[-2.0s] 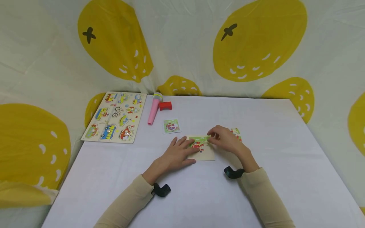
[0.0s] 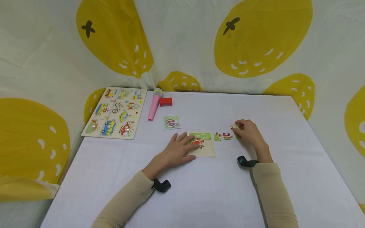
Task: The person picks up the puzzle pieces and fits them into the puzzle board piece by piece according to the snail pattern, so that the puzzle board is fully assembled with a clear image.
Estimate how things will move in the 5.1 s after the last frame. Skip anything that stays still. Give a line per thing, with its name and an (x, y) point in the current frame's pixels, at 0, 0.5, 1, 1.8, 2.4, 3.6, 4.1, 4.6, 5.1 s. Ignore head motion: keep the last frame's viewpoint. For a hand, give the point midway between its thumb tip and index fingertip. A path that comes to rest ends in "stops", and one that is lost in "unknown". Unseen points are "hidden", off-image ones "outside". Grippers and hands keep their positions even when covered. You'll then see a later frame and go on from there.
green and red puzzle edge piece: (234, 129) (234, 127) (230, 127) (215, 135) (208, 141) (205, 142) (206, 143) stops
right hand: (239, 127) (241, 124) (238, 123) (222, 132) (216, 139) (210, 143) (210, 143) (213, 140) (219, 135)

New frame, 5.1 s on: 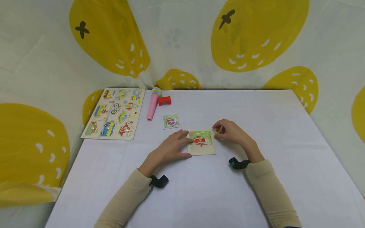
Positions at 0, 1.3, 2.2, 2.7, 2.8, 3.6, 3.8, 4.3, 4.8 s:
mostly green puzzle corner piece: hidden (219, 134) (200, 142) (195, 147) stops
right hand: (219, 133) (222, 131) (205, 140) (198, 145) (198, 145) (197, 146) (198, 146) (198, 145) (201, 142)

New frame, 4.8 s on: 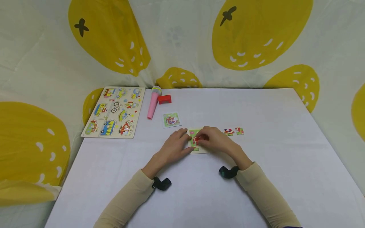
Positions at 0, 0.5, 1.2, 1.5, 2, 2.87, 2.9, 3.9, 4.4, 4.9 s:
purple and red puzzle edge piece: (229, 132) (228, 132) (228, 131) (228, 132) (227, 133) (216, 135) (215, 134) (202, 146) stops
left hand: (195, 144) (195, 144) (195, 145) (195, 145) (195, 145) (195, 145) (195, 145) (195, 145) (195, 145) (201, 152)
right hand: (201, 141) (214, 132) (230, 131) (232, 133) (232, 133) (221, 134) (221, 135) (207, 146) stops

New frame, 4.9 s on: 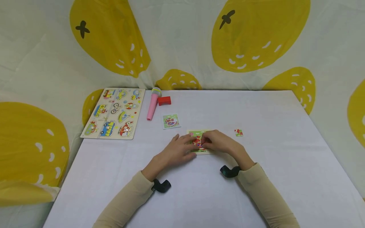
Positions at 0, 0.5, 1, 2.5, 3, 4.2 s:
red and green puzzle corner piece: (238, 133) (238, 133) hidden (238, 131) (231, 134) (210, 146)
right hand: (206, 146) (213, 141) (225, 134) (243, 131) (237, 131) (216, 143)

